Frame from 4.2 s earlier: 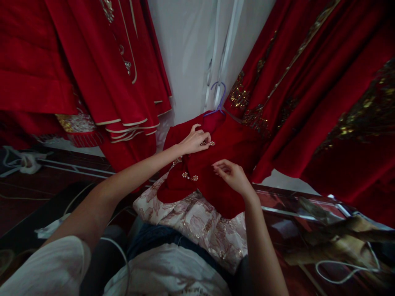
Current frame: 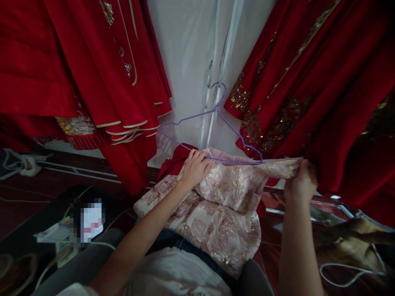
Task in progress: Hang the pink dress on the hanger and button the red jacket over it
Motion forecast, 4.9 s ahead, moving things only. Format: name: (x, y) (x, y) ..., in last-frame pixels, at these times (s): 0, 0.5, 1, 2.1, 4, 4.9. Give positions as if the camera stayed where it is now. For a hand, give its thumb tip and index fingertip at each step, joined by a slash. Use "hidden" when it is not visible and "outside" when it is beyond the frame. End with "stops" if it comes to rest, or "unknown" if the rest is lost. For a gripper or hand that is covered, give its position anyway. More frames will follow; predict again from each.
red jacket with flower clasps: (174, 162) (174, 162) (174, 162) (174, 162) (170, 169) (177, 144)
purple wire hanger: (215, 134) (225, 135) (219, 132) (219, 131) stops
left hand: (213, 163)/(211, 162) (227, 171)/(222, 170) (223, 169)/(219, 167) (228, 165)/(225, 164) (181, 156)/(179, 154) (205, 106)/(196, 113)
right hand: (305, 161)/(302, 162) (298, 143)/(296, 144) unknown

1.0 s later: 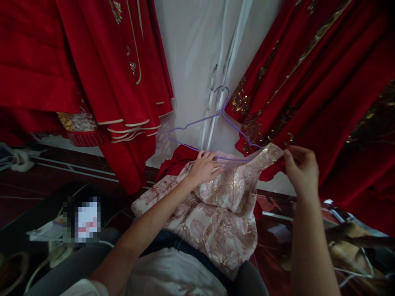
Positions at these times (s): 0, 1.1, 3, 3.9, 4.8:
red jacket with flower clasps: (177, 160) (177, 160) (170, 168) (181, 144) (191, 154)
pink brocade dress: (211, 204) (210, 203) (210, 199) (212, 203) (202, 221)
purple wire hanger: (221, 134) (221, 133) (221, 131) (222, 131) (221, 114)
left hand: (223, 170)/(220, 168) (229, 167)/(225, 165) (182, 156)/(179, 154) (208, 108)/(199, 114) (210, 128)/(203, 126)

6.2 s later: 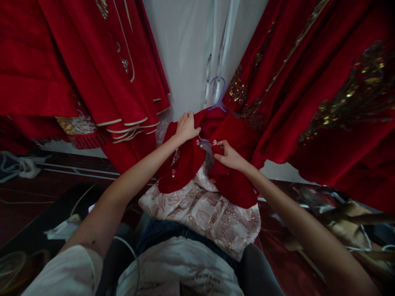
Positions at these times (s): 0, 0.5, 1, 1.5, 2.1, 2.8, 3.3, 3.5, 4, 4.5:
left hand: (197, 128)/(196, 116) (194, 150)/(193, 144) (207, 145)/(204, 142) (210, 148)/(210, 143) (212, 147)/(212, 145) (212, 147)/(212, 149) (208, 147)/(213, 146) (205, 149)/(209, 147) (187, 157)/(179, 152) (188, 156)/(186, 153)
right hand: (216, 156)/(215, 145) (227, 155)/(223, 140) (222, 152)/(220, 139) (215, 149)/(214, 138) (217, 143)/(215, 136) (215, 145)/(214, 138) (217, 163)/(218, 142) (232, 159)/(232, 150) (214, 170)/(214, 155) (192, 158)/(195, 153)

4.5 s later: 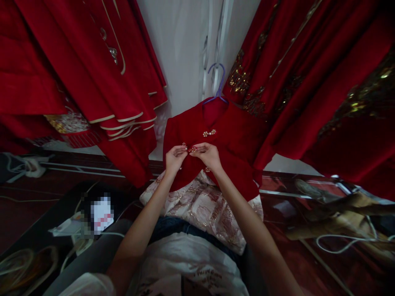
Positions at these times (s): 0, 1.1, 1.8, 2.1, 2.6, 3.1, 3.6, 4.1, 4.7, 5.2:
left hand: (187, 152)/(185, 148) (185, 155)/(184, 148) (189, 168)/(189, 162) (194, 172)/(196, 165) (193, 170)/(193, 167) (196, 172)/(195, 169) (195, 171)/(195, 169) (191, 168)/(191, 163) (198, 172)/(197, 171) (194, 164)/(195, 165)
right hand: (191, 154)/(194, 148) (196, 153)/(193, 148) (208, 170)/(208, 166) (210, 169)/(210, 163) (200, 170)/(200, 164) (198, 168)/(198, 165) (199, 167)/(198, 165) (209, 165)/(204, 164) (212, 169)/(207, 168) (206, 170)/(202, 167)

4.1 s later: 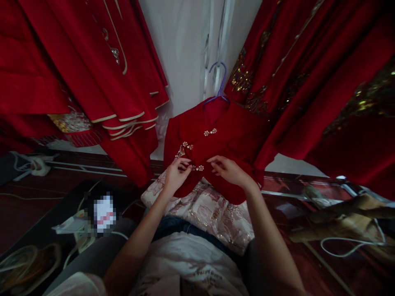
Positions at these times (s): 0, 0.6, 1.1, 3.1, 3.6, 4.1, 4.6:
red jacket with flower clasps: (212, 148) (212, 149) (213, 148) (214, 151) (222, 122) (221, 122) (183, 146)
pink brocade dress: (204, 209) (204, 209) (204, 209) (204, 209) (204, 209) (204, 209) (212, 186)
left hand: (192, 167)/(192, 162) (199, 172)/(198, 171) (195, 164)/(196, 164) (207, 135)/(203, 134) (198, 98)/(198, 106) (182, 125)/(181, 124) (182, 127)/(184, 128)
right hand: (210, 165)/(205, 163) (213, 169)/(208, 167) (207, 169)/(203, 166) (203, 117)/(212, 113) (249, 111)/(254, 115) (258, 113)/(260, 118) (273, 120)/(267, 122)

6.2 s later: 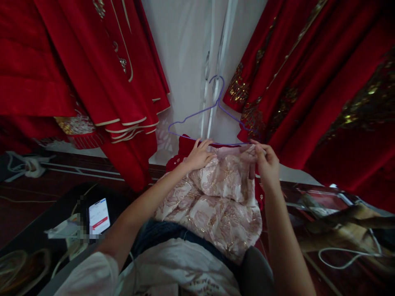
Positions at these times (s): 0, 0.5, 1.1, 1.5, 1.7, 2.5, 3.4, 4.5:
red jacket with flower clasps: (183, 150) (183, 150) (183, 150) (183, 150) (183, 150) (183, 150) (174, 162) (180, 135)
pink brocade dress: (215, 199) (213, 197) (213, 198) (214, 197) (212, 198) (209, 195) stops
left hand: (215, 156)/(214, 156) (211, 160)/(210, 162) (211, 160)/(210, 162) (219, 163)/(215, 164) (221, 161)/(216, 163) (162, 138)/(164, 140) (181, 154)/(182, 152) (194, 102)/(190, 107)
right hand: (259, 148)/(254, 147) (289, 154)/(292, 151) (289, 152)/(292, 152) (262, 128)/(261, 128) (253, 125)/(252, 123) (257, 123)/(259, 125) (254, 125)/(255, 127) (250, 125)/(253, 128)

